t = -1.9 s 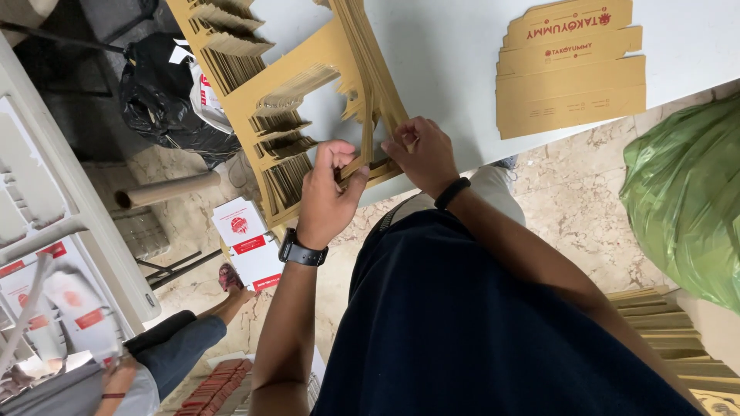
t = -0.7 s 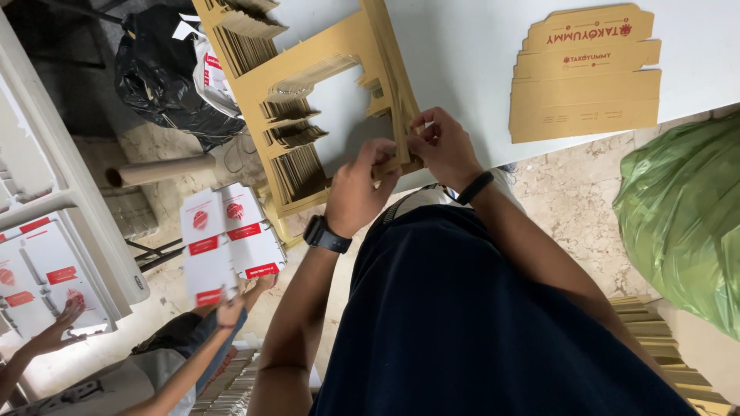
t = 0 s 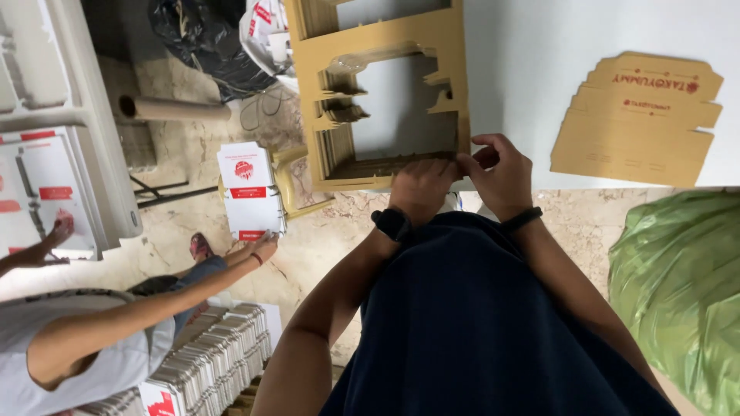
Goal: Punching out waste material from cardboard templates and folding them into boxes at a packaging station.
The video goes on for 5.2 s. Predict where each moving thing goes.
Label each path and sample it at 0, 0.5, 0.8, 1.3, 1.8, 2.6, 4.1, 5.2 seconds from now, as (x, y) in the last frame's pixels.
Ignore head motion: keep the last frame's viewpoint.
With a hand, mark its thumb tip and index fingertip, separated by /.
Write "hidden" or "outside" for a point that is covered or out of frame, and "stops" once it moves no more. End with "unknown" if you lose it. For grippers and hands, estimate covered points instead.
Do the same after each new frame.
brown die-cut cardboard waste frame: (376, 38) (377, 34) (380, 29) (383, 30) (382, 23) (391, 17) (381, 26) (380, 21)
left hand: (451, 177)/(454, 168) (334, 159)/(316, 154) (327, 162)/(313, 152) (334, 160)/(321, 159) (338, 156)/(327, 157) (343, 157)/(330, 155) (367, 178)/(359, 174) (371, 179)/(368, 174)
right hand: (462, 154)/(476, 142) (462, 157)/(473, 142) (463, 153)/(473, 138) (466, 150)/(476, 137) (482, 92)/(460, 84) (484, 82)/(481, 77) (464, 170)/(461, 163) (466, 168)/(465, 157)

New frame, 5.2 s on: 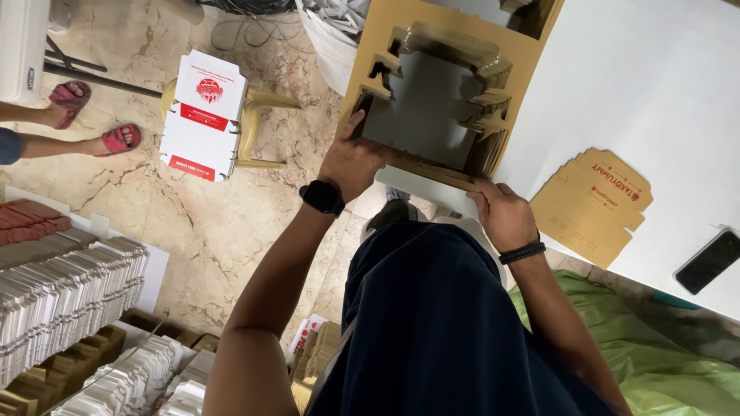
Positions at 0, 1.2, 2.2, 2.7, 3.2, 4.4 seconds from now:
left hand: (383, 166)/(385, 160) (432, 29)/(374, 13) outside outside outside (573, 201)/(570, 180)
right hand: (475, 192)/(477, 183) (472, 195)/(475, 185) (462, 203)/(465, 193) (470, 207)/(466, 179) (501, 243)/(511, 228) outside

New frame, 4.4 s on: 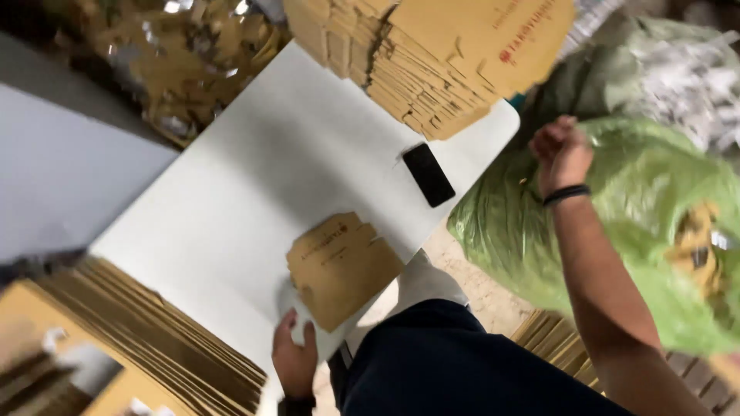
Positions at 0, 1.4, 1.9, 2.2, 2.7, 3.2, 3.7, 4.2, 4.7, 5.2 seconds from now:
thin stack of brown Takoyummy box blanks: (342, 268) (364, 284) (341, 282) (332, 275) (332, 284) (341, 293) (330, 297) (322, 306) (324, 295) (329, 309)
left hand: (310, 323)/(293, 312) (360, 317)/(347, 323) (318, 328)/(305, 327) (312, 314)/(288, 311) (311, 316)/(280, 320) (314, 316)/(285, 316) (320, 325)/(273, 324) (289, 324)/(290, 314) (292, 310)/(291, 300) (296, 314)/(300, 302)
right hand: (558, 138)/(561, 136) (401, 268)/(410, 249) (382, 262)/(388, 248) (366, 266)/(369, 239) (363, 271)/(370, 251) (367, 275)/(368, 248) (364, 274)/(370, 253) (336, 302)/(336, 278) (343, 307)/(343, 312) (342, 311)/(339, 316)

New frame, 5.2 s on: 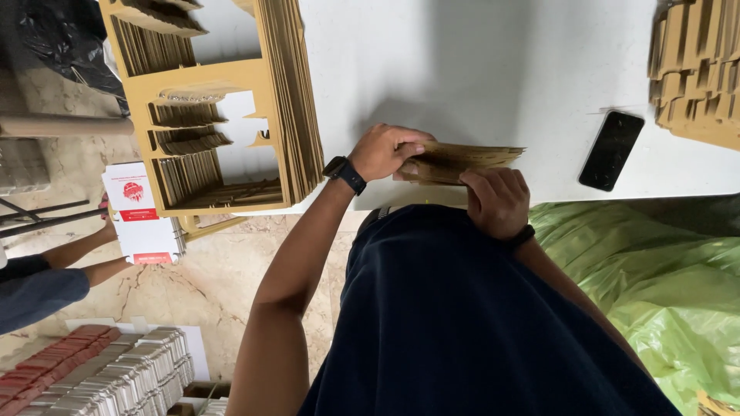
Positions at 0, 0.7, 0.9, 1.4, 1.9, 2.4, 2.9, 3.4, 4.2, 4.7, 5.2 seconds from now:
thin stack of brown Takoyummy box blanks: (458, 163) (458, 161) (464, 168) (461, 170) (460, 149) (428, 97) (414, 85) stops
thick stack of brown Takoyummy box blanks: hidden hidden hidden hidden hidden hidden hidden outside outside outside (680, 115)
left hand: (424, 142)/(435, 136) (435, 178)/(438, 147) (425, 174)/(425, 153) (420, 173)/(407, 148) (415, 148)/(402, 135) (391, 89)/(370, 74) (378, 81)/(357, 52) (376, 147)/(362, 124) (432, 165)/(417, 148) (437, 171)/(419, 153) (447, 182)/(419, 156)
right hand: (470, 175)/(462, 177) (462, 171)/(485, 143) (474, 178)/(528, 133) (489, 179)/(525, 148) (496, 153)/(511, 145) (459, 77)/(476, 61) (468, 72)/(486, 43) outside outside outside unknown

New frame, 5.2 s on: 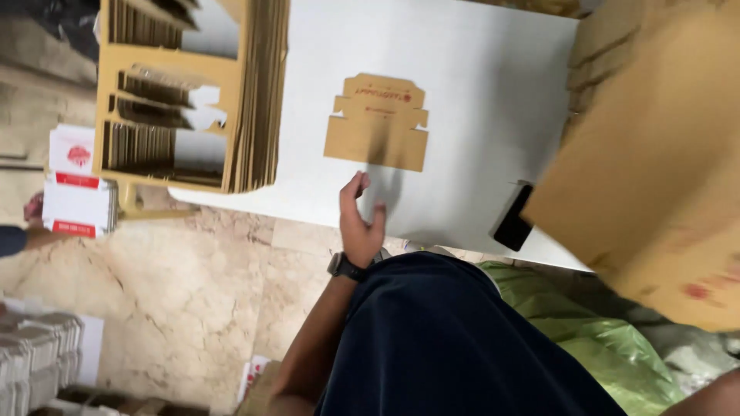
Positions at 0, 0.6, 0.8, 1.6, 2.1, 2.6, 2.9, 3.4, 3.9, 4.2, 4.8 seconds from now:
thick stack of brown Takoyummy box blanks: (571, 194) (393, 208) (400, 211) (417, 213) (417, 216) (420, 210) (419, 211) (399, 141) (371, 113) (370, 110) (364, 108)
left hand: (377, 202)/(356, 173) (387, 224)/(354, 184) (387, 220)/(359, 184) (387, 222)/(351, 183) (388, 221)/(364, 191) (389, 217)/(355, 184) (388, 214)/(360, 190) (369, 165)/(345, 146) (341, 116)/(326, 107) (343, 122)/(327, 113) (343, 123)/(326, 117)

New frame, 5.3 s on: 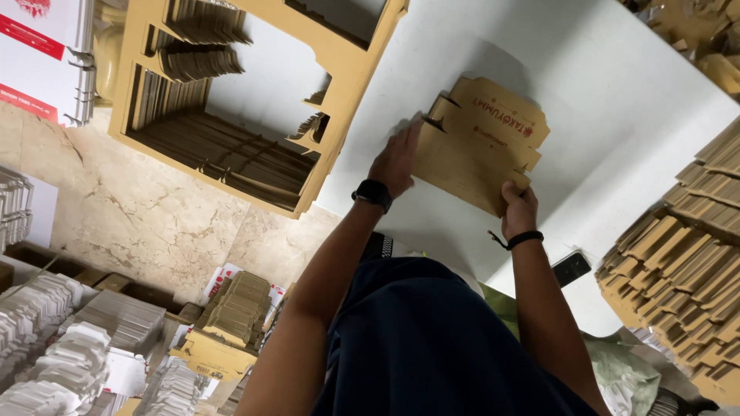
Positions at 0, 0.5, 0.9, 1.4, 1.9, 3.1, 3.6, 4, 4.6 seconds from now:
thick stack of brown Takoyummy box blanks: hidden hidden hidden hidden hidden outside outside outside (582, 357)
left hand: (413, 181)/(420, 117) (396, 170)/(425, 112) (401, 171)/(425, 110) (432, 155)/(414, 131) (425, 155)/(412, 139) (456, 220)/(446, 191) (448, 239)/(435, 212) (433, 255)/(425, 229) (408, 242)/(411, 215)
right hand: (505, 178)/(509, 172) (504, 179)/(507, 172) (504, 178)/(507, 170) (503, 178)/(505, 172) (504, 186)/(514, 186) outside outside outside (592, 391)/(634, 374)

